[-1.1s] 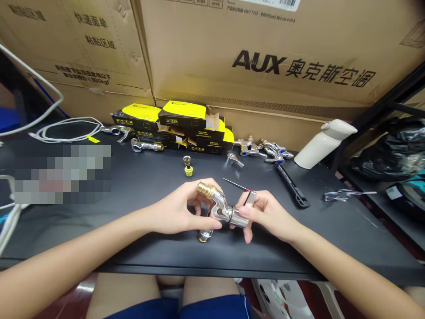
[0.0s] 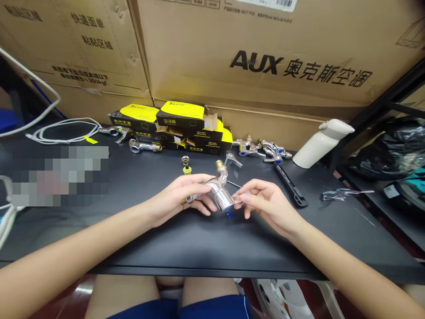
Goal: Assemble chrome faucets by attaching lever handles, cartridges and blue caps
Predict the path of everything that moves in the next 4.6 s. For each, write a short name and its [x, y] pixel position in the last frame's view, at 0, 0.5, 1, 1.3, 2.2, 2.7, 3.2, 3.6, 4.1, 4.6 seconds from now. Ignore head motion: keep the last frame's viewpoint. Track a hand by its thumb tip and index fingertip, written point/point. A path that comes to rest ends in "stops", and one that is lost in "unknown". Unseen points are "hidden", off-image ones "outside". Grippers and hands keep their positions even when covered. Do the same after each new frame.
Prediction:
assembled chrome faucet with lever: [219, 191] [221, 196] [222, 194] [221, 191] [252, 147] [278, 140] [276, 146] stops
left hand: [215, 187]/[224, 185] [218, 194]/[227, 189] [217, 191]/[226, 190] [216, 186]/[224, 180] [205, 174]/[218, 174] [205, 175]/[217, 177] [206, 175]/[217, 179] [206, 175]/[218, 179] [207, 175]/[217, 180] [205, 172]/[213, 174]
right hand: [241, 199]/[239, 197] [238, 221]/[236, 212] [243, 206]/[247, 202] [245, 195]/[249, 196] [267, 164]/[261, 164] [293, 153]/[294, 149] [281, 151]/[281, 151] [284, 150]/[280, 148] [287, 147]/[275, 146] [279, 154]/[269, 153]

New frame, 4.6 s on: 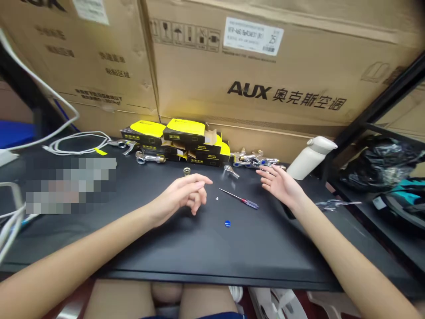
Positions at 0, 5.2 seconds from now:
right hand: [272, 167]/[263, 166] [199, 188]/[199, 191]

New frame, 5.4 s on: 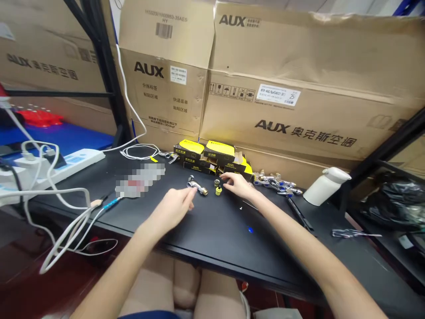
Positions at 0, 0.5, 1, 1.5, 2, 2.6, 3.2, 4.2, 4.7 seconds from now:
chrome faucet body: [197, 186] [201, 179] [221, 176] [221, 183] [221, 182] [221, 181] [222, 183] [220, 182] [212, 164]
small metal ring nut: [217, 183] [225, 177] [235, 188] [230, 195] [231, 193] [229, 193] [229, 199] [235, 194] hidden
left hand: [196, 196]/[199, 199] [197, 181]/[200, 181] [223, 163]/[225, 177] [228, 175]/[224, 186] [227, 173]/[224, 185] [227, 173]/[224, 186] [229, 175]/[225, 189] [228, 186]/[226, 192] [213, 167]/[209, 170]
right hand: [226, 186]/[220, 180] [223, 182]/[226, 179] [234, 195]/[231, 186] [230, 202]/[223, 195] [230, 200]/[225, 193] [230, 202]/[224, 195] [227, 199]/[224, 202] [229, 196]/[230, 199] [260, 175]/[258, 176]

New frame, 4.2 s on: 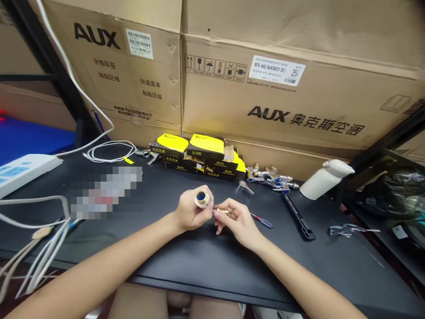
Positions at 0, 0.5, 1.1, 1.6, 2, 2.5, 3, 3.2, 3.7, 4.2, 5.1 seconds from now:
chrome faucet body: [203, 200] [194, 168] [191, 181] [190, 181] [180, 185] stops
chrome lever handle: [244, 186] [244, 186] [243, 187] [242, 186] [231, 194] [228, 193] [222, 199] [221, 198] [220, 201] [223, 203] [218, 187]
yellow faucet cartridge: [207, 195] [207, 195] [207, 195] [207, 195] [207, 195] [218, 199] [215, 202] hidden hidden hidden hidden
left hand: [214, 201]/[211, 209] [197, 171]/[192, 175] [197, 185]/[191, 183] [196, 181]/[199, 177] [211, 201]/[214, 192] [221, 205]/[224, 198] [221, 209]/[225, 197] [222, 209]/[224, 201] [222, 210]/[222, 203] [220, 210]/[225, 201] [218, 195]/[217, 186]
right hand: [216, 214]/[217, 214] [254, 178]/[252, 177] [241, 191]/[243, 185] [239, 192]/[239, 186] [230, 201]/[230, 191] [227, 201]/[226, 190] [223, 206]/[219, 198] [222, 206]/[217, 196] [220, 208]/[217, 198] [222, 209]/[221, 200] [236, 213]/[235, 217]

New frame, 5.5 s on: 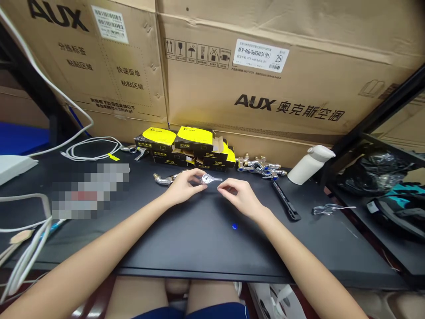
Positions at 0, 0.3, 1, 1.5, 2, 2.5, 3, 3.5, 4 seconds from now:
chrome lever handle: [208, 179] [212, 183] [223, 194] stops
left hand: [208, 187]/[208, 179] [212, 192]/[213, 183] [224, 209]/[225, 193] stops
right hand: [220, 190]/[218, 192] [223, 186]/[221, 183] [230, 195]/[227, 190] [230, 198]/[230, 186] [229, 197]/[230, 188] [228, 203]/[222, 191] [227, 205]/[223, 192] stops

